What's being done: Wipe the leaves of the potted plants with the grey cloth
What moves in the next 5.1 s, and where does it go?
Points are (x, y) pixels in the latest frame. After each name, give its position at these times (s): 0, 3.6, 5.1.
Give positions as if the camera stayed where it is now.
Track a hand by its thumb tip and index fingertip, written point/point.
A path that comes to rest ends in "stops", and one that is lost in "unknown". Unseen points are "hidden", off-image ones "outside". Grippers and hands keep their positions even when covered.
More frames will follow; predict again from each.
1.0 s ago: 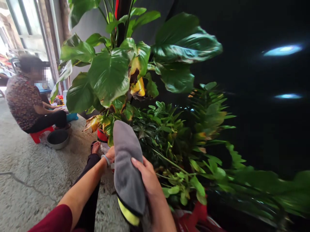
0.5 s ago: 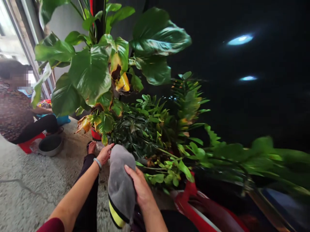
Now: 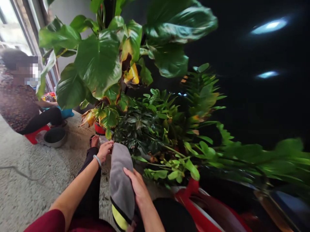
grey cloth with yellow underside: (122, 184) (134, 180) (223, 222)
left hand: (113, 146)/(114, 144) (125, 159)/(124, 149) (151, 176)/(159, 169)
right hand: (125, 168)/(123, 167) (143, 163)/(139, 166) (224, 210)/(213, 203)

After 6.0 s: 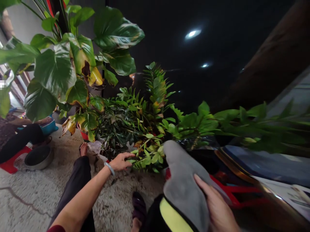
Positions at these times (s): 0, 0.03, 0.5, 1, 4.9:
grey cloth with yellow underside: (180, 182) (180, 182) (171, 185) hidden (107, 153)

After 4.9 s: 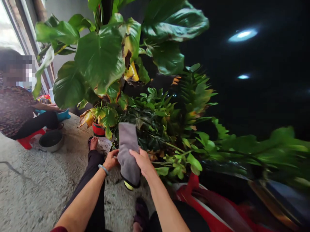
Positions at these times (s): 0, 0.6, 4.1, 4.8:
grey cloth with yellow underside: (129, 155) (124, 217) (113, 165) (141, 172)
right hand: (130, 150)/(129, 149) (123, 201)/(121, 202) (114, 149)/(115, 150) (142, 155)/(142, 157)

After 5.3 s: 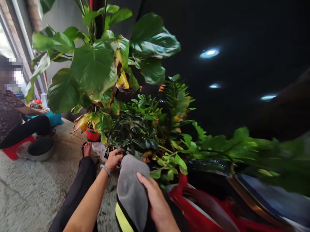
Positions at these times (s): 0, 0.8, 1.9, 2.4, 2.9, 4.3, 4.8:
grey cloth with yellow underside: (132, 192) (145, 147) hidden (180, 186) (203, 190) (163, 196) (157, 200)
left hand: (123, 156)/(124, 150) (120, 155)/(119, 144) (131, 164)/(131, 161) (140, 165)/(136, 155) (141, 168)/(138, 159) (134, 169)/(132, 167) (133, 168)/(133, 164)
right hand: (138, 172)/(135, 172) (143, 147)/(141, 148) unknown

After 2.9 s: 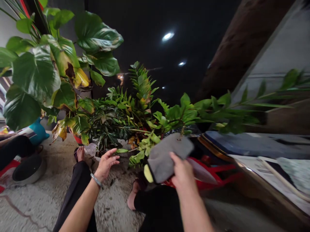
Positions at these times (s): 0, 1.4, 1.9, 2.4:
grey cloth with yellow underside: (166, 157) (131, 175) (129, 181) (138, 171)
left hand: (117, 157)/(116, 150) (114, 160)/(113, 159) (113, 160)/(113, 156) (113, 159)/(113, 151)
right hand: (168, 155)/(168, 153) (131, 159)/(129, 159) (133, 171)/(131, 167) (140, 163)/(140, 162)

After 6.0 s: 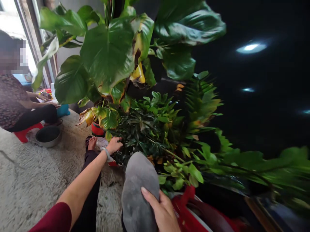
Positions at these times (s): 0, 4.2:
grey cloth with yellow underside: (139, 193) (130, 165)
left hand: (123, 145)/(124, 138) (115, 150)/(115, 138)
right hand: (144, 186)/(142, 184) (130, 156)/(130, 158)

